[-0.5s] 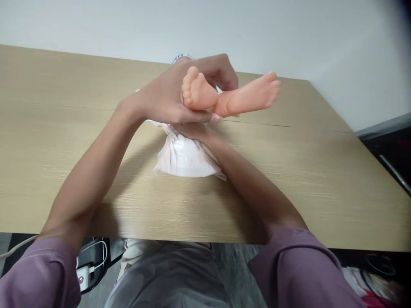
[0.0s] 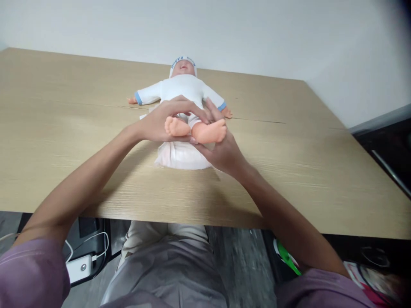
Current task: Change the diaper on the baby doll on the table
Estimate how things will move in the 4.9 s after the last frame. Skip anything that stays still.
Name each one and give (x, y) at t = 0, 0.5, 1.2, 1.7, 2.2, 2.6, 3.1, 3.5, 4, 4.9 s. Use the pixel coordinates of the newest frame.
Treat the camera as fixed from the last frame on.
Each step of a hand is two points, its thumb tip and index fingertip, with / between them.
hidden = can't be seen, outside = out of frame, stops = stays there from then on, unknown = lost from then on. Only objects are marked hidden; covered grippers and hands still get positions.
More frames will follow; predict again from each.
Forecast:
baby doll in white outfit: (184, 98) (182, 105) stops
white diaper with orange print: (182, 148) (182, 148) (185, 144) (185, 107) (182, 119) (184, 123) (182, 129) (183, 128) (180, 128) (179, 127)
left hand: (198, 143)/(205, 124) (154, 152)/(173, 143) (171, 163)/(171, 152) (172, 88)/(166, 93) (169, 91)/(165, 101) (169, 71)/(167, 80) (208, 117)/(202, 112) (207, 129)/(203, 110) (202, 126)/(206, 85) (154, 126)/(147, 123)
right hand: (192, 138)/(202, 101) (216, 149)/(202, 146) (201, 167)/(200, 144) (203, 94)/(203, 102) (190, 99)/(194, 106) (217, 114)/(220, 116) (209, 130)/(219, 132) (223, 114)/(230, 125) (192, 110)/(195, 110) (171, 105)/(166, 103)

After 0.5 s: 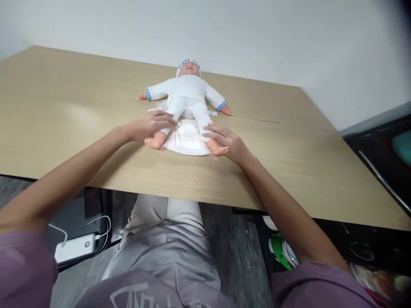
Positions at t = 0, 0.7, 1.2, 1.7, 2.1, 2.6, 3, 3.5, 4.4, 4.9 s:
white diaper with orange print: (187, 135) (188, 133) (189, 101) (185, 113) (187, 117) (185, 123) (186, 120) (183, 121) stops
left hand: (159, 138)/(177, 132) (174, 150)/(174, 140) (179, 83)/(173, 88) (176, 87)/(171, 97) (177, 69)/(175, 76) (209, 110)/(204, 106) (207, 122)/(205, 105) (203, 118)/(208, 83) (160, 118)/(154, 115) (154, 106)/(147, 112)
right hand: (215, 139)/(202, 137) (201, 154)/(201, 134) (205, 90)/(205, 98) (194, 95)/(197, 102) (217, 110)/(219, 112) (209, 125)/(219, 127) (222, 108)/(228, 120) (195, 103)/(197, 104) (177, 97)/(173, 96) (167, 112)/(164, 96)

